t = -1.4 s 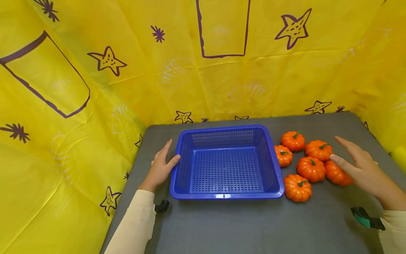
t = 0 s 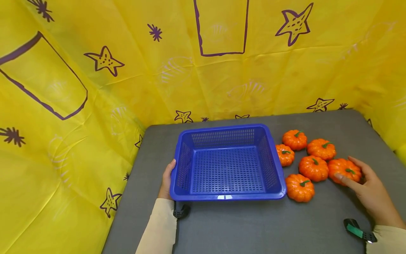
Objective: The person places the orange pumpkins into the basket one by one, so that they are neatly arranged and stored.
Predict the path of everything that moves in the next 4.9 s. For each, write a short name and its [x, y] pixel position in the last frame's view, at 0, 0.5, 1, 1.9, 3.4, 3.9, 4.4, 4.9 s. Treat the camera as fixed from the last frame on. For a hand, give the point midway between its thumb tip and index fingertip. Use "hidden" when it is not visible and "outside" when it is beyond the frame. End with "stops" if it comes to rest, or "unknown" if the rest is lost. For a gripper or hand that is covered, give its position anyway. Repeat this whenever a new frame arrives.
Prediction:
small orange pumpkin: [344, 171] [345, 171] [349, 170] [336, 157] [271, 149] [256, 147] [243, 145] [232, 143]
right hand: [343, 167] [346, 166] [351, 164] [338, 154] [269, 146] [255, 144] [240, 143] [229, 140]

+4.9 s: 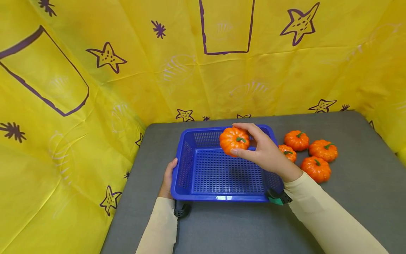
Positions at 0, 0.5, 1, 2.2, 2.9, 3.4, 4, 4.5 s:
small orange pumpkin: [235, 142] [224, 141] [211, 139] [204, 145] [206, 158] [207, 160] [204, 157] [205, 157]
right hand: [231, 139] [221, 137] [206, 136] [198, 143] [201, 156] [203, 158] [204, 154] [202, 151]

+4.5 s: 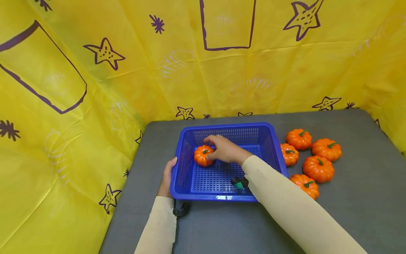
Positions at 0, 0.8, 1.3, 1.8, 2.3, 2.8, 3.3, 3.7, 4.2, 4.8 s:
right hand: [202, 150] [202, 140] [208, 134] [215, 132] [222, 129] [233, 126] [243, 123] [253, 122] [266, 121] [285, 123]

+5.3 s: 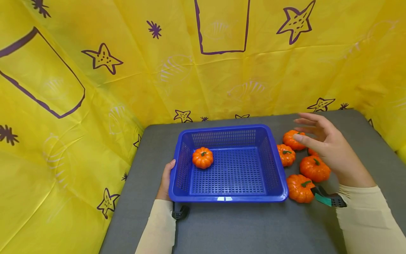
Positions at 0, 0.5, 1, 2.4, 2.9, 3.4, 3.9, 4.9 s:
small orange pumpkin: [317, 151] [317, 151] [317, 151] [322, 148] [325, 147] [327, 142] [323, 136] [292, 134]
right hand: [298, 126] [314, 126] [325, 128] [323, 144] [326, 142] [330, 137] [326, 132] [295, 132]

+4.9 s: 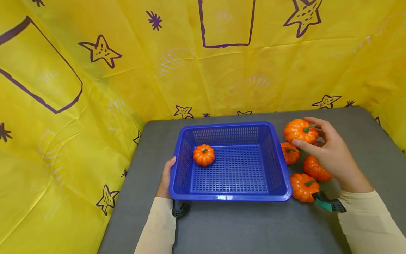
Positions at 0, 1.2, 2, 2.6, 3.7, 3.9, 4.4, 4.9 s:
small orange pumpkin: [301, 133] [260, 147] [238, 157] [222, 165] [197, 180] stops
right hand: [301, 130] [256, 146] [234, 156] [215, 166] [190, 180] stops

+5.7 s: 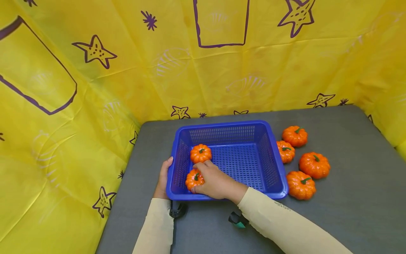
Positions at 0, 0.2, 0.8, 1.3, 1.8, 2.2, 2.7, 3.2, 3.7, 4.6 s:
right hand: [190, 180] [190, 178] [187, 172] [190, 172] [202, 166] [211, 164] [223, 160] [234, 157] [247, 151] [271, 147]

